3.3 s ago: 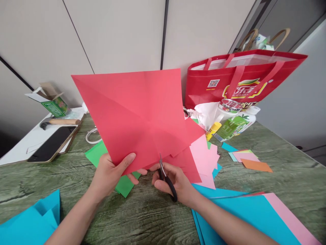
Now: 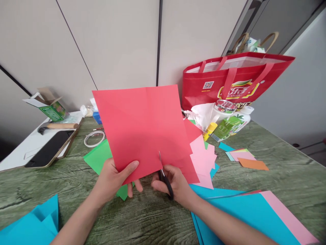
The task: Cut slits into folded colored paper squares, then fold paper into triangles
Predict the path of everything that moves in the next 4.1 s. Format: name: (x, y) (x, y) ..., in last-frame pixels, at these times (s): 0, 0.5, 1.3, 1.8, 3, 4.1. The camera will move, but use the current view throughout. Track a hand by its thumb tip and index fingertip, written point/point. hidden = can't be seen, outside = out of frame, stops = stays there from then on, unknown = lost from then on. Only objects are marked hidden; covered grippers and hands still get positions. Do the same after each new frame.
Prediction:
red paper sheet: (144, 131) (145, 132) (145, 132) (150, 133) (144, 137) (144, 139)
left hand: (140, 163)/(142, 171) (142, 164)/(143, 172) (142, 165)/(143, 172) (134, 157)/(136, 149) (141, 161)/(139, 160) (143, 163)/(140, 162)
right hand: (152, 185)/(153, 177) (153, 185)/(156, 179) (153, 179)/(158, 180) (153, 177)/(160, 180) (151, 186)/(151, 179) (150, 183)/(160, 185)

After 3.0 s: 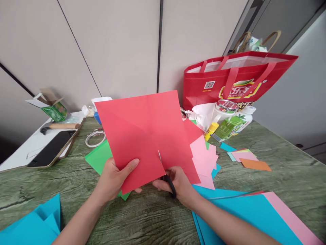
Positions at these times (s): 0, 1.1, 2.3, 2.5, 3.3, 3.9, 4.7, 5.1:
red paper sheet: (145, 137) (145, 139) (146, 139) (146, 140) (147, 141) (147, 141) (131, 131) (141, 140)
left hand: (142, 161)/(140, 160) (144, 163)/(141, 162) (145, 163)/(142, 162) (145, 164)/(142, 162) (146, 164)/(144, 163) (147, 164)/(144, 162) (134, 156)/(130, 154) (139, 160)/(135, 158)
right hand: (152, 186)/(152, 179) (151, 183)/(161, 185) (153, 186)/(151, 173) (153, 185)/(151, 172) (154, 180)/(152, 170) (155, 180)/(162, 184) (156, 181)/(155, 167) (155, 188)/(153, 154)

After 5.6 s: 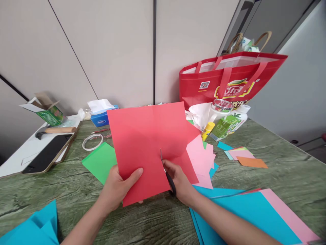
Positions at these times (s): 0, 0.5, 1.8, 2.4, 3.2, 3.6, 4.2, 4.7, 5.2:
red paper sheet: (148, 148) (147, 149) (142, 159) (142, 159) (145, 164) (145, 165) (144, 165) (144, 165) (147, 169)
left hand: (148, 169)/(143, 168) (148, 170)/(144, 169) (136, 160)/(134, 158) (136, 160)/(134, 159) (141, 164)/(139, 163) (141, 165)/(138, 164) (140, 164)/(137, 165) (141, 164)/(138, 165) (143, 166)/(141, 167)
right hand: (155, 184)/(153, 168) (154, 184)/(154, 171) (151, 190)/(151, 176) (151, 189)/(151, 177) (152, 188)/(152, 172) (151, 187)/(153, 174) (151, 188)/(153, 175) (151, 188)/(154, 177) (152, 185)/(154, 172)

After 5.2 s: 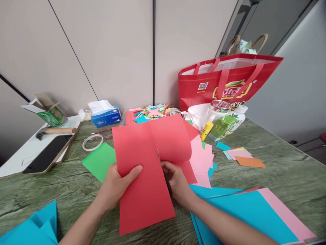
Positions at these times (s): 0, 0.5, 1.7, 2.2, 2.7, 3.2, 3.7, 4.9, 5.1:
red paper sheet: (147, 168) (147, 169) (148, 174) stops
black-handled scissors: (166, 177) (166, 176) (167, 173) stops
left hand: (143, 166)/(141, 166) (145, 167)/(142, 167) (148, 171)/(146, 171) (148, 170)/(145, 171) (148, 170)/(145, 171) (148, 170)/(145, 172) (146, 171)/(144, 172) (147, 173)/(145, 176) (147, 174)/(145, 176)

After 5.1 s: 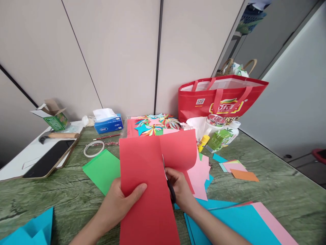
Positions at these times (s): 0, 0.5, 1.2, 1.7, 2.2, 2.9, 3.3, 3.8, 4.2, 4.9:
red paper sheet: (148, 184) (148, 185) (148, 186) (148, 187) (148, 187) (150, 188) stops
black-handled scissors: (168, 181) (167, 180) (169, 180) (170, 179) (170, 180) (172, 179) (172, 178) (174, 177) stops
left hand: (148, 183)/(146, 185) (149, 183)/(146, 185) (151, 185)/(147, 187) (150, 186)/(147, 189) (150, 188)/(148, 188) (151, 190)/(149, 190) (152, 191)/(150, 192) (154, 193)/(151, 193) stops
right hand: (155, 189)/(155, 179) (154, 188)/(154, 179) (155, 187)/(158, 177) (156, 188)/(158, 179) (156, 186)/(157, 179) (157, 184)/(159, 176) (158, 184)/(160, 178) (159, 183)/(161, 172) (160, 182)/(162, 173) (160, 181)/(163, 176)

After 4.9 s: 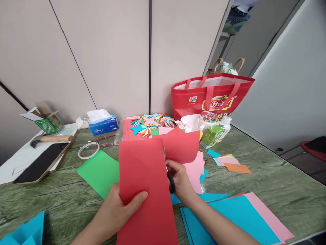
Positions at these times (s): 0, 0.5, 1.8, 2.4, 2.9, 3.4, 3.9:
red paper sheet: (146, 186) (148, 187) (148, 188) (148, 188) (148, 188) (135, 177) (143, 166)
black-handled scissors: (168, 171) (170, 170) (169, 169) (170, 169) (170, 168) (168, 166) (173, 182)
red paper half-sheet: hidden hidden hidden hidden hidden (179, 148) (185, 159)
left hand: (148, 189)/(146, 190) (149, 193)/(147, 190) (149, 193)/(146, 190) (148, 195)/(147, 190) (148, 194)/(147, 192) (134, 168)/(134, 167) (109, 157)/(125, 158)
right hand: (154, 177)/(157, 172) (158, 175)/(161, 170) (157, 174)/(159, 167) (157, 173)/(160, 168) (158, 173)/(161, 168) (158, 167)/(159, 165) (160, 179)/(160, 170)

